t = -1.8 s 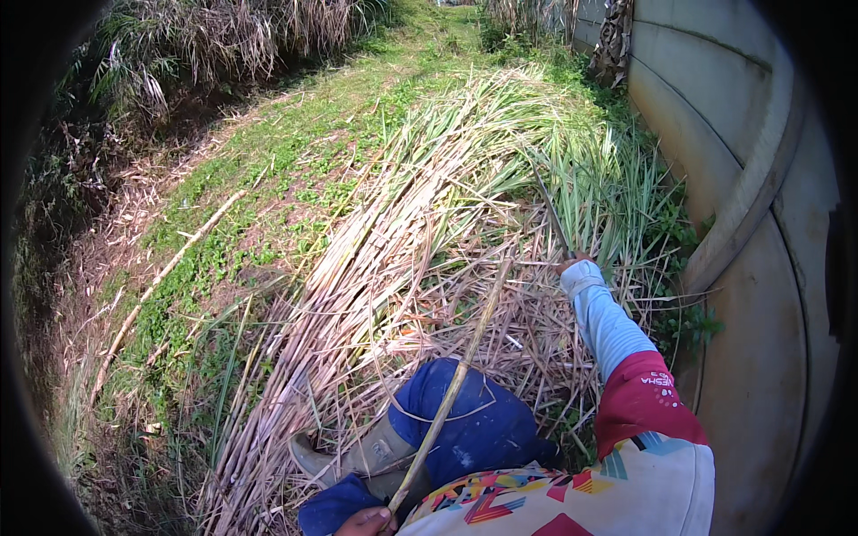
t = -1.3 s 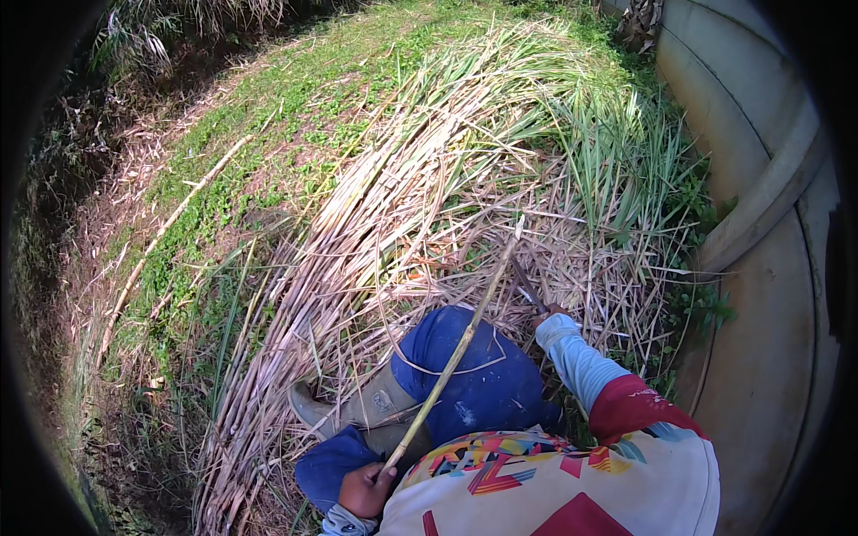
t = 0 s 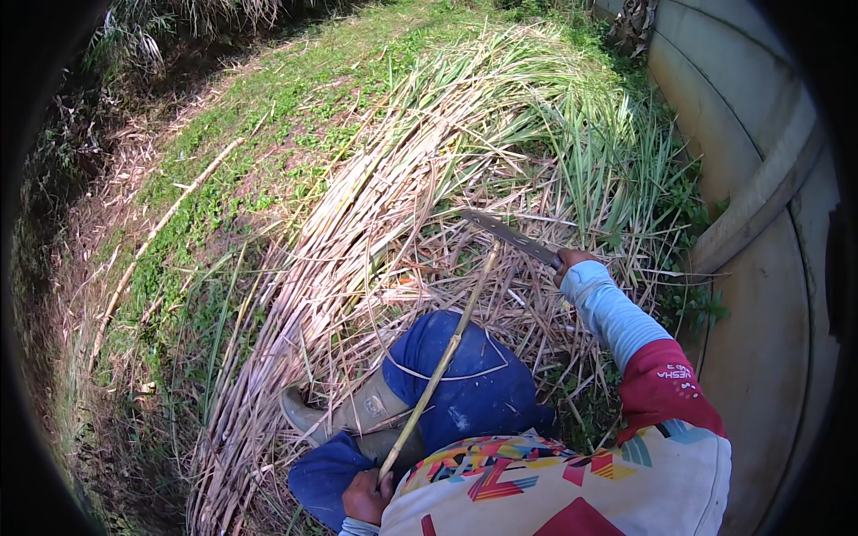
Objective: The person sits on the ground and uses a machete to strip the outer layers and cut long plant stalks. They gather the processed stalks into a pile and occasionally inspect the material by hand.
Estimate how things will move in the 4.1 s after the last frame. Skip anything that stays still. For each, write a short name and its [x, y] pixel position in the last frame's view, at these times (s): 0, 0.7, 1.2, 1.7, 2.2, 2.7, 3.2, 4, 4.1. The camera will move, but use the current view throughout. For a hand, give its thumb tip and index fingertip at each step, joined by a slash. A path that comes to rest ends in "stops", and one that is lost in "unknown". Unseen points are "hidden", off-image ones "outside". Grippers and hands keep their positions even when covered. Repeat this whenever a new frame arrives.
machete with wooden handle: [523, 243] [506, 316] [506, 316] [506, 316] [506, 316] hidden hidden hidden hidden
peeled yellow stalk: [444, 364] [413, 429] [376, 491] [338, 461] [294, 436] [278, 462] [271, 493] [260, 529] [262, 532]
left hand: [389, 477]/[378, 476] [362, 510]/[348, 501] outside [285, 534]/[287, 523] [248, 528]/[249, 516] [246, 528]/[247, 515] outside/[246, 524] [251, 525]/[249, 511] [252, 526]/[249, 512]
right hand: [557, 279]/[560, 267] [525, 299]/[528, 270] [480, 329]/[467, 302] [514, 241]/[510, 232] [445, 271]/[449, 242] [433, 343]/[424, 327] [356, 353]/[337, 336] [276, 419]/[267, 401] [284, 416]/[273, 399]

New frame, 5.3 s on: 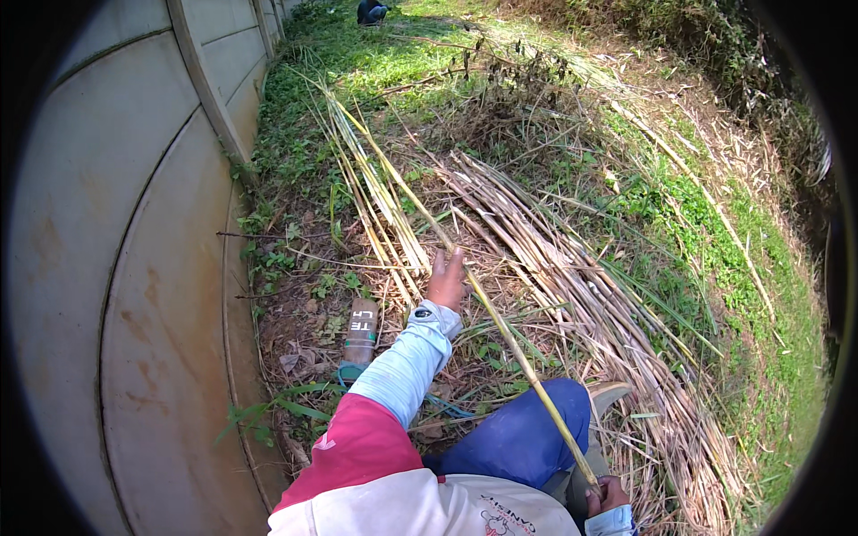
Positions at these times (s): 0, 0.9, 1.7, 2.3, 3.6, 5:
peeled yellow stalk: [472, 281] [468, 322] [384, 230] hidden hidden hidden
left hand: [459, 255]/[450, 255] [513, 388]/[512, 386] [413, 304]/[418, 307] [403, 267]/[406, 276] [388, 251]/[392, 265] [571, 423]/[581, 391]
right hand: [592, 495]/[601, 486] [586, 510]/[589, 504] [576, 476]/[583, 461] [563, 481]/[572, 469] [563, 483]/[578, 460] [574, 512]/[586, 506]

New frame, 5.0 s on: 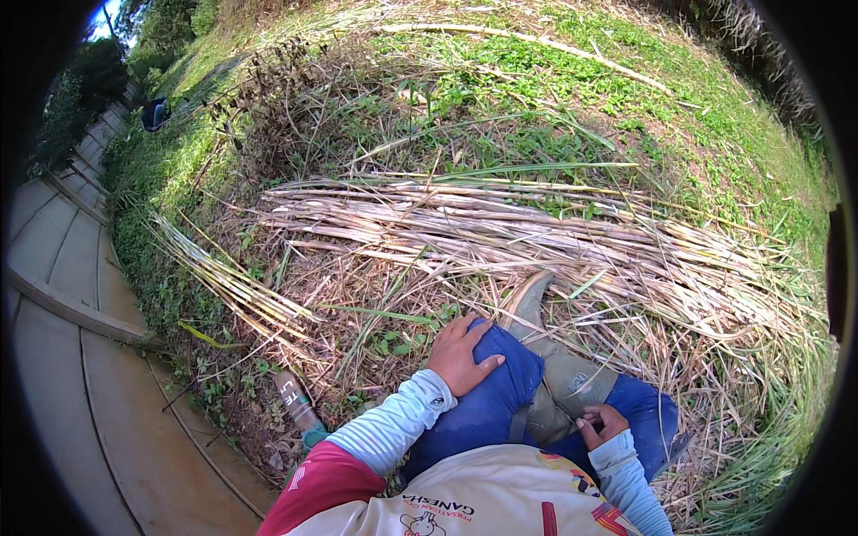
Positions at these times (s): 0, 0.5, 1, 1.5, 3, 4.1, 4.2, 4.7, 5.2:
pinkish stalk with green leaves: hidden hidden hidden [509, 211] [573, 273] [745, 259] [745, 294] [674, 369] [661, 390]
left hand: [497, 358]/[486, 321] [498, 353]/[488, 322] [502, 354]/[494, 321] [507, 222]/[506, 212] [235, 305]/[216, 296] [297, 310]/[287, 296] [336, 320]/[329, 302] [513, 383]/[520, 360] [508, 400]/[502, 388]
right hand: [578, 425]/[588, 410] [631, 373]/[639, 368] [647, 399]/[656, 380] [608, 428]/[612, 417] [596, 334]/[589, 329] [763, 266]/[760, 241] [750, 285]/[747, 275] [640, 350]/[637, 350] [593, 393]/[589, 381]

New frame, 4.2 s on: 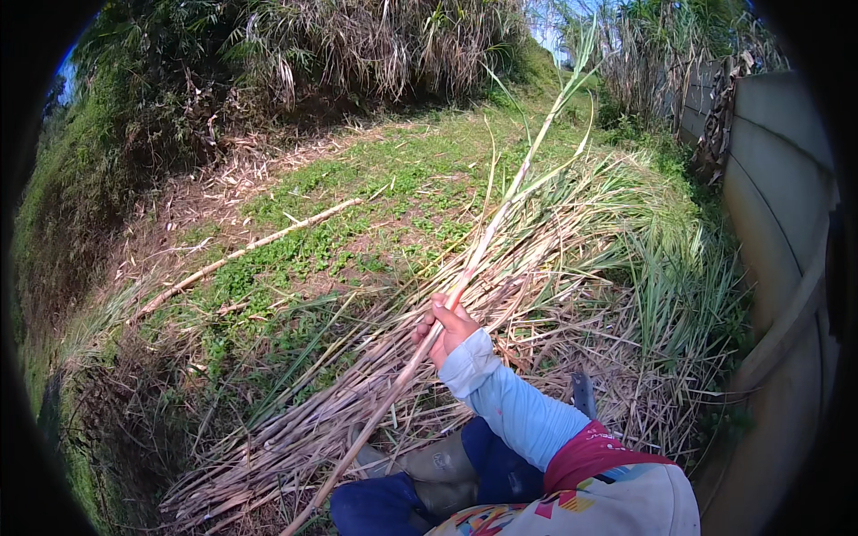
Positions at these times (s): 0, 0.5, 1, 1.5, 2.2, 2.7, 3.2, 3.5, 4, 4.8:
machete with wooden handle: [583, 398] [583, 398] [583, 398] [583, 398] [583, 398] [583, 398] [577, 408] [579, 414] [642, 360] [622, 359]
pinkish stalk with green leaves: [449, 303] [478, 384] [491, 400] [511, 390] [526, 401] [497, 417] [512, 421] [501, 431] [491, 416] [486, 455]
left hand: outside [378, 505]/[367, 491] [399, 514]/[392, 511] outside/[364, 531] [373, 529]/[365, 522] [399, 516]/[397, 510] [438, 496]/[440, 497] [411, 499]/[411, 495] [409, 457]/[410, 454] [373, 505]/[379, 492]
right hand: [431, 304]/[430, 299] [447, 402]/[448, 403] [439, 458]/[433, 455] [519, 373]/[521, 365] [532, 380]/[542, 368] [548, 419]/[553, 402] [577, 445]/[582, 431] [574, 455]/[587, 437] [625, 393]/[632, 384] [624, 395]/[630, 390]

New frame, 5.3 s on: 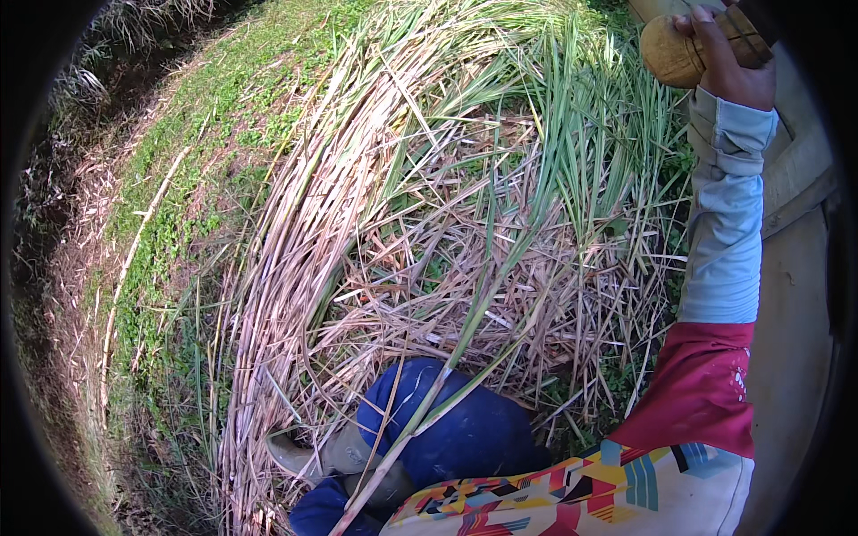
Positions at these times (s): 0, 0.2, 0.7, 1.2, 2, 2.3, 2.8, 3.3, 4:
machete with wooden handle: [711, 43] [543, 258] [586, 169] [575, 257] [570, 279] stops
pinkish stalk with green leaves: [399, 445] [388, 451] [370, 453] [385, 447] [356, 471] [338, 473] outside [217, 123] [363, 299]
left hand: outside/[305, 534] outside outside outside outside outside outside outside outside/[373, 520]
right hand: [667, 36]/[687, 20] [550, 282]/[561, 267] [579, 225]/[587, 206] [540, 285]/[547, 270] [505, 283]/[525, 255] [416, 255]/[403, 245] [314, 404]/[295, 366] [189, 146]/[194, 137] [357, 271]/[351, 285]

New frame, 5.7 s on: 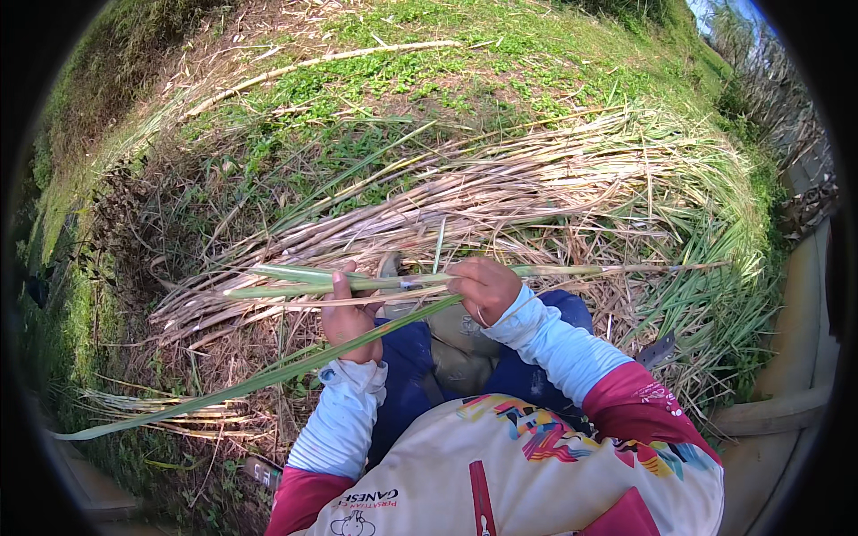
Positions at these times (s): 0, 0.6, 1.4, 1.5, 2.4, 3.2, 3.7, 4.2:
pinkish stalk with green leaves: [469, 276] [445, 294] [414, 316] [414, 324] [422, 333] [441, 298] [446, 302] [446, 310]
short green leaf piece: [295, 275] [291, 281] [330, 303] [328, 308] [612, 106] hidden hidden hidden
left hand: [335, 274]/[353, 265] [314, 289]/[330, 272] [363, 323]/[364, 308] [333, 325]/[342, 315] [263, 347]/[284, 336] [336, 307]/[342, 285] [327, 310]/[322, 290] [341, 315]/[328, 301]
right hand: [465, 297]/[453, 284] [471, 366]/[449, 357] [380, 328]/[390, 329] [377, 330]/[388, 329] [618, 141]/[619, 148] [399, 320]/[387, 294] [416, 311]/[410, 303] [417, 315]/[411, 318]

